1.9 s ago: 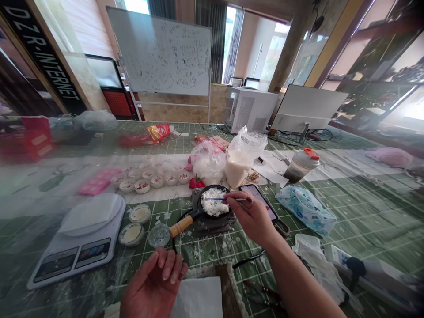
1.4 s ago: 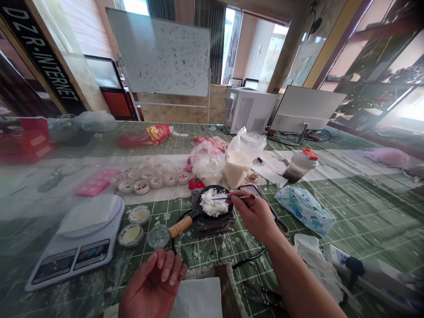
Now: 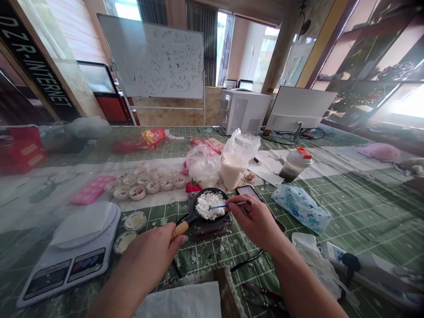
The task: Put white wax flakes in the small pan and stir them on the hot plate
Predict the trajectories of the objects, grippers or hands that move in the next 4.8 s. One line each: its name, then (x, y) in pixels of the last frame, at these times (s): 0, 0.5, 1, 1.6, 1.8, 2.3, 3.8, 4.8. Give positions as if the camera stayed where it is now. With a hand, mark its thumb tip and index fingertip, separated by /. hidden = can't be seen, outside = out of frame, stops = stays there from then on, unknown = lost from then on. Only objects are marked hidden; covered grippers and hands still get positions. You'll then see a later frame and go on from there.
thin blue-tipped stirring tool: (231, 205) (242, 202) (241, 203) (236, 194) (228, 199) (217, 213) (221, 209) (231, 208)
right hand: (234, 205)/(228, 205) (243, 201)/(238, 203) (242, 203)/(237, 204) (235, 198)/(230, 195) (230, 199)/(223, 197) (221, 216)/(214, 213) (227, 208)/(220, 206) (234, 208)/(228, 207)

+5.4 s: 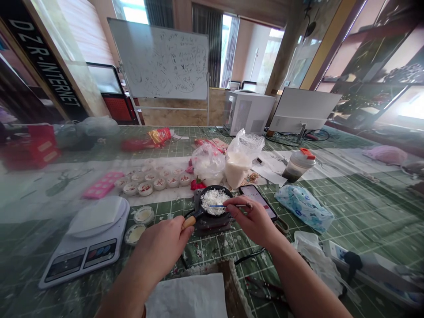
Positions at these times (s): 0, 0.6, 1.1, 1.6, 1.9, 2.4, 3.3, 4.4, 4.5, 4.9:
thin blue-tipped stirring tool: (229, 206) (231, 196) (236, 201) (239, 200) (241, 201) (232, 204) (242, 207) (248, 203) (248, 204) (231, 206)
right hand: (233, 205)/(227, 203) (233, 198)/(227, 196) (237, 202)/(231, 201) (244, 199)/(239, 201) (244, 199)/(240, 203) (233, 205)/(226, 203) (241, 204)/(236, 206) (248, 201)/(244, 208) (246, 202)/(243, 209) (233, 209)/(227, 208)

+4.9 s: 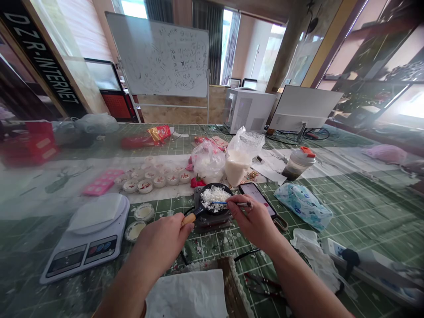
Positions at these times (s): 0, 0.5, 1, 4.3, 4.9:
thin blue-tipped stirring tool: (231, 203) (221, 205) (238, 196) (238, 196) (236, 192)
right hand: (233, 206)/(227, 205) (224, 207)/(217, 204) (236, 198)/(230, 195) (239, 200)/(234, 199) (237, 196)/(232, 192)

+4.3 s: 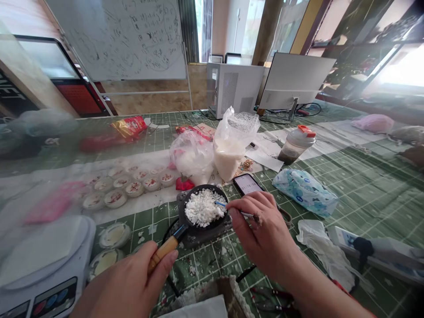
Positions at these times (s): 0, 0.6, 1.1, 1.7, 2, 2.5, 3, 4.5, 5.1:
small black pan with wooden handle: hidden (202, 210) (201, 213) (200, 215) (198, 215) (194, 224) (185, 233) (198, 220) (199, 217)
thin blue-tipped stirring tool: (234, 209) (230, 201) (237, 216) (234, 222) (246, 221) (235, 223) (226, 225) (237, 219) (241, 212)
right hand: (236, 215)/(228, 213) (232, 208)/(224, 202) (236, 221)/(227, 215) (238, 226)/(230, 222) (243, 222)/(236, 220) unknown

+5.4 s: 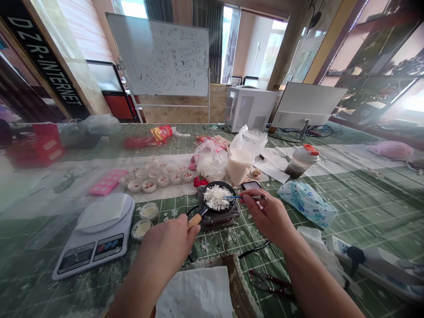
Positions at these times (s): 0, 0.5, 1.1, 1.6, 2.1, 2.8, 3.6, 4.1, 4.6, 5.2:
thin blue-tipped stirring tool: (244, 197) (229, 206) (226, 210) (226, 206) (231, 202) (236, 194) (246, 197) (248, 199) (246, 204) (238, 204)
right hand: (247, 197)/(240, 197) (231, 214)/(222, 208) (227, 217)/(219, 212) (229, 213)/(220, 206) (231, 208)/(224, 202) (235, 198)/(229, 193) (246, 201)/(241, 199) (249, 204)/(244, 199) (246, 207)/(239, 203) (239, 207)/(230, 203)

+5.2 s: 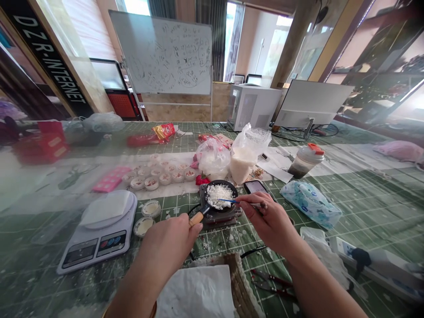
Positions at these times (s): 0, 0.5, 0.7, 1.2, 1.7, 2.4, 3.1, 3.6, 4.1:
thin blue-tipped stirring tool: (241, 202) (241, 201) (240, 207) (238, 203) (229, 201) (241, 193) (238, 190) (228, 194) (237, 199)
left hand: (199, 222)/(185, 235) (199, 222)/(184, 235) (199, 222)/(184, 235) (200, 223)/(185, 236) (198, 223)/(184, 235) (192, 216)/(180, 226) (192, 216)/(183, 224) (193, 217)/(183, 225) (192, 220)/(183, 226)
right hand: (242, 205)/(233, 201) (246, 203)/(238, 203) (244, 206)/(235, 204) (239, 207)/(230, 202) (232, 206)/(224, 201) (240, 195)/(234, 190) (238, 192)/(232, 187) (232, 198)/(225, 193) (242, 202)/(234, 199)

